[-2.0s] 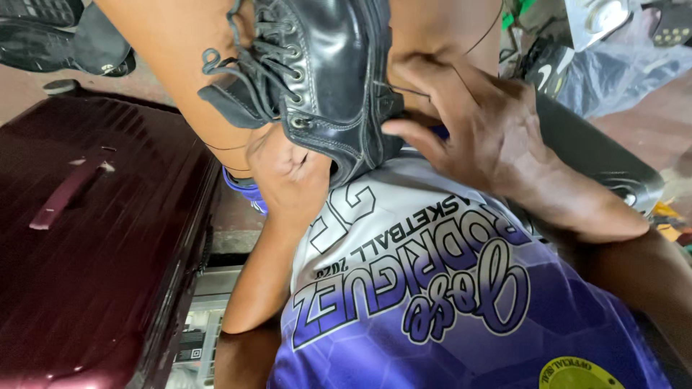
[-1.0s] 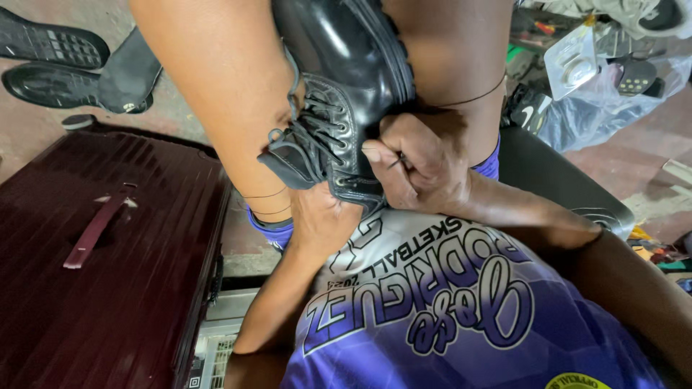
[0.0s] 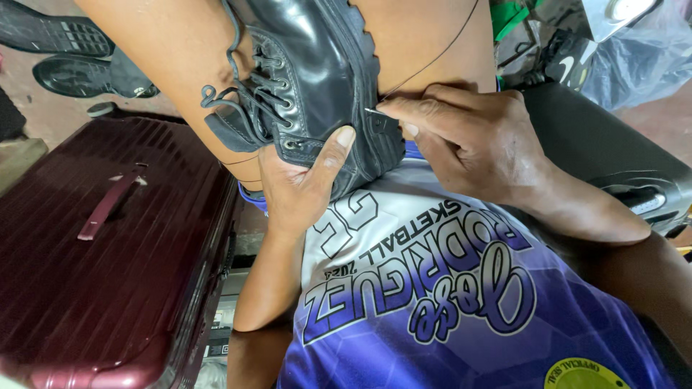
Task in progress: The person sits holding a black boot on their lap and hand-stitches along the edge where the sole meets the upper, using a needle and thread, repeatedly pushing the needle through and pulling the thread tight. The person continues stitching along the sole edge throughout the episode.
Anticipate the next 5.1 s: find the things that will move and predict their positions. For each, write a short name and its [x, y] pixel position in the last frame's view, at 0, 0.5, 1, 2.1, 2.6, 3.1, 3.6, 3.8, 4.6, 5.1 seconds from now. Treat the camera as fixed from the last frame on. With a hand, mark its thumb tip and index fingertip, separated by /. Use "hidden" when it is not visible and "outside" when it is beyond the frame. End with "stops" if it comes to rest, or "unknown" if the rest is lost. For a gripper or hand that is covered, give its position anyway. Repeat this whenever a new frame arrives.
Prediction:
black leather boot: [319, 84] [330, 80] [340, 56] [335, 49] [337, 56] [338, 54] [329, 62] [316, 61] [306, 55] [299, 41]
stitching awl needle: [381, 112] [374, 101] [395, 99] [387, 92] [382, 93] [384, 91] [576, 39] [517, 87] hidden hidden
black thread: [446, 49] [446, 49] outside outside outside [481, 2] [448, 51] [433, 69] [443, 129] [428, 74]
left hand: [346, 132]/[347, 132] [361, 130]/[349, 123] [281, 175]/[280, 180] [300, 142]/[315, 145] [337, 131]/[338, 146] [331, 130]/[335, 124] [311, 158]/[296, 148] [357, 170]/[325, 158] [397, 145]/[373, 63] [418, 147]/[341, 48]
right hand: [412, 123]/[387, 102] [397, 111]/[374, 89] [399, 108]/[413, 99] [413, 103]/[398, 94] [399, 106]/[392, 93] [400, 98]/[410, 94] [506, 58]/[572, 40] [475, 102]/[540, 84] [447, 153]/[457, 135] outside

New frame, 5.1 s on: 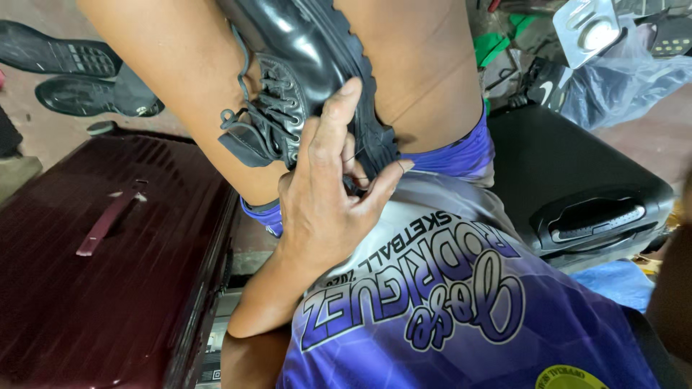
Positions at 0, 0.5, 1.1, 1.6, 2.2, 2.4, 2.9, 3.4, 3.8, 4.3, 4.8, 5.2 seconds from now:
black leather boot: [305, 73] [307, 84] [331, 84] [340, 81] [333, 81] [327, 90] [326, 91] [324, 81] [333, 85] [322, 93] [322, 96] [325, 83]
stitching awl needle: hidden [414, 141] [424, 134] [410, 122] [414, 126] [428, 122] [469, 109] [375, 111] [377, 114] [380, 117] [380, 114] [391, 105]
black thread: [416, 103] [425, 95] [463, 70] [281, 182] [456, 70] [403, 100] [404, 118] [435, 43] [439, 48] [443, 56] stops
left hand: [409, 166]/[345, 82] [405, 165]/[338, 86] [338, 160]/[338, 164] [247, 192]/[235, 228] [334, 164]/[336, 153] [328, 159]/[329, 159] [331, 171]/[336, 156] [344, 154]/[338, 136] [347, 193]/[348, 147] [348, 147]/[347, 127] [351, 147]/[341, 123] [358, 140]/[346, 127]
right hand: [570, 33]/[583, 17] [454, 130]/[442, 105] [382, 173]/[402, 91] [364, 164]/[389, 90] [378, 174]/[399, 72] [396, 176]/[413, 77] [412, 128]/[430, 125] [333, 105]/[360, 109] [448, 72]/[426, 70] [414, 128]/[394, 109] [416, 129]/[392, 108] [374, 109]/[379, 106]

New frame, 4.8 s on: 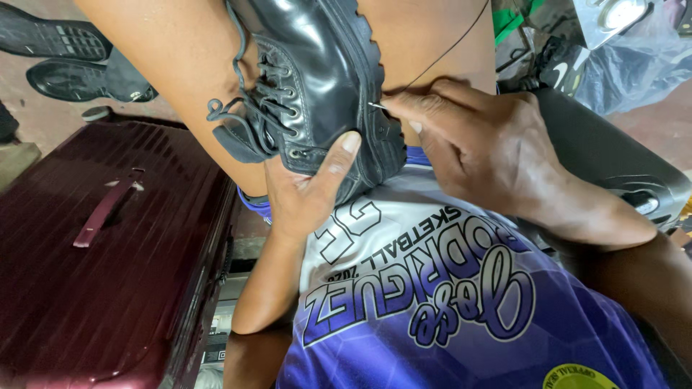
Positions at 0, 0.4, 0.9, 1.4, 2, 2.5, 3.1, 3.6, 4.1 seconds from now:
black leather boot: [321, 84] [323, 71] [350, 66] [344, 54] [338, 66] [324, 75] [334, 73] [320, 77] [309, 64]
stitching awl needle: [381, 106] [393, 97] [409, 86] [440, 82] [382, 93] [375, 99] [387, 96] [511, 91] hidden
black thread: [446, 52] [446, 52] [328, 117] [242, 165] [470, 11] [247, 183] [462, 26] [428, 71] [461, 69]
left hand: [351, 139]/[340, 114] [358, 132]/[346, 118] [215, 188]/[223, 196] [323, 143]/[316, 136] [292, 154]/[305, 145] [322, 145]/[325, 140] [325, 140]/[322, 124] [322, 179]/[301, 170] [389, 139]/[389, 125]
right hand: [419, 123]/[394, 100] [374, 101]/[380, 98] [409, 87]/[417, 85] [416, 79]/[415, 73] [399, 104]/[402, 95] [397, 105]/[393, 93] [391, 107]/[428, 90] [483, 102]/[547, 81] [413, 184]/[449, 135]

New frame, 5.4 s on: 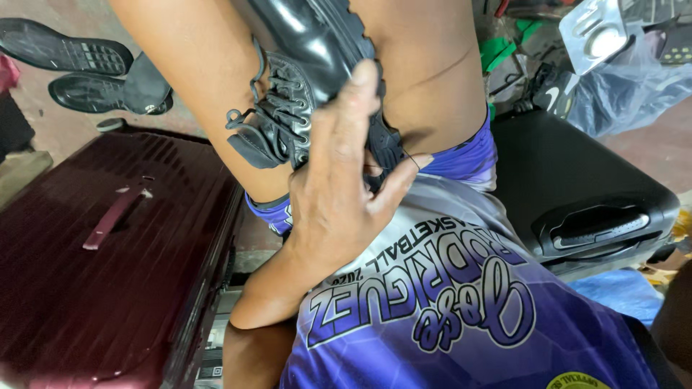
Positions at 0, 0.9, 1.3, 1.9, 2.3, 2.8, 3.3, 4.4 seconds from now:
black leather boot: [316, 76] [345, 84] [354, 87] [340, 90] [343, 91] [336, 75] [331, 89] [336, 95]
stitching awl needle: hidden [424, 118] [423, 112] [419, 112] [474, 107] [374, 113] hidden [386, 107]
black thread: [427, 81] [407, 114] [289, 179] [247, 176] [417, 113] [460, 41] [433, 94] [433, 94]
left hand: [421, 163]/[351, 69] [330, 174]/[320, 186] [244, 181]/[240, 195] [336, 143]/[329, 156] [338, 160]/[339, 134] [351, 160]/[346, 132] [360, 163]/[340, 121] [363, 149]/[351, 131]
right hand: [579, 35]/[582, 10] [375, 158]/[402, 75] [376, 151]/[406, 74] [389, 151]/[415, 78] [417, 118]/[430, 117] [335, 92]/[365, 104] [540, 38]/[542, 14] [426, 119]/[406, 103]

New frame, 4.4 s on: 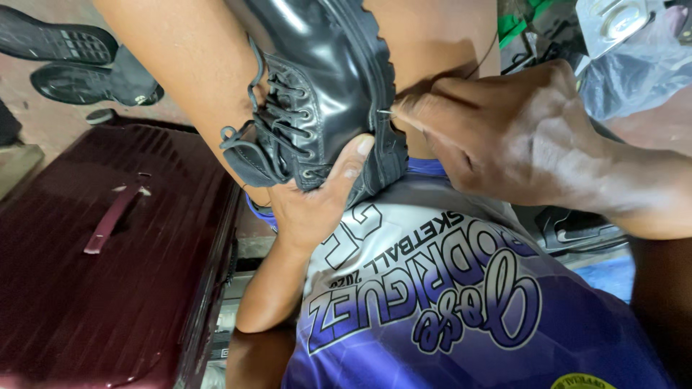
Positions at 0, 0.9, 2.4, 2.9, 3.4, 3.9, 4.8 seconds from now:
black leather boot: [333, 92] [349, 86] [345, 99] [346, 94] [348, 90] [340, 111] [320, 87]
stitching awl needle: [387, 111] [404, 106] [393, 115] [393, 117] [460, 113] [523, 109] hidden
black thread: [487, 52] hidden [256, 199] [255, 197] [430, 74] [437, 101] [439, 155]
left hand: [363, 149]/[351, 131] [283, 199]/[281, 193] [333, 153]/[334, 162] [334, 156]/[326, 145] [338, 161]/[334, 141] [383, 195]/[363, 183] [388, 169]/[384, 85]
right hand: [430, 122]/[408, 108] [420, 116]/[435, 102] [417, 122]/[431, 112] [411, 133]/[423, 118] [434, 105]/[494, 68] [479, 125]/[546, 104] [426, 175]/[417, 159]

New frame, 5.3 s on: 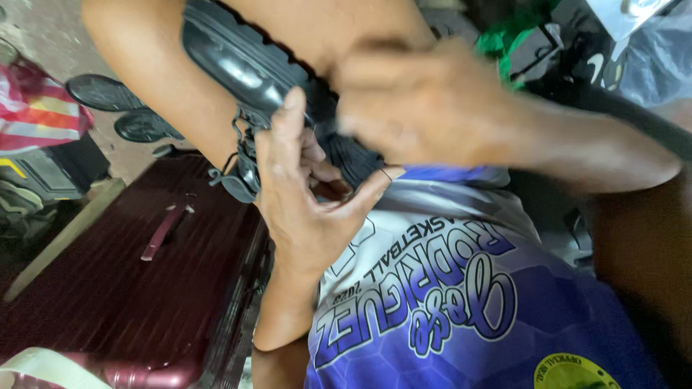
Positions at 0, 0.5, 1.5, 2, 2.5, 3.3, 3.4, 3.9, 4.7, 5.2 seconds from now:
black leather boot: [276, 95] [261, 104] [304, 113] [305, 106] [315, 101] [318, 116] [317, 116] [319, 115] [316, 98] [308, 114]
stitching awl needle: hidden hidden [405, 128] [378, 122] [378, 115] [440, 98] [423, 104] [466, 87] [336, 122] [410, 100]
black thread: [386, 175] [372, 89] [383, 117] [293, 200] [438, 38] [380, 110] [372, 111] [389, 111] [356, 129] [379, 77]
left hand: [389, 173]/[289, 95] [393, 165]/[269, 79] [313, 176]/[313, 157] [262, 209]/[260, 236] [333, 172]/[332, 162] [325, 181]/[316, 157] [328, 179]/[318, 153] [330, 176]/[322, 152] [342, 191]/[339, 165] [338, 170]/[329, 149]

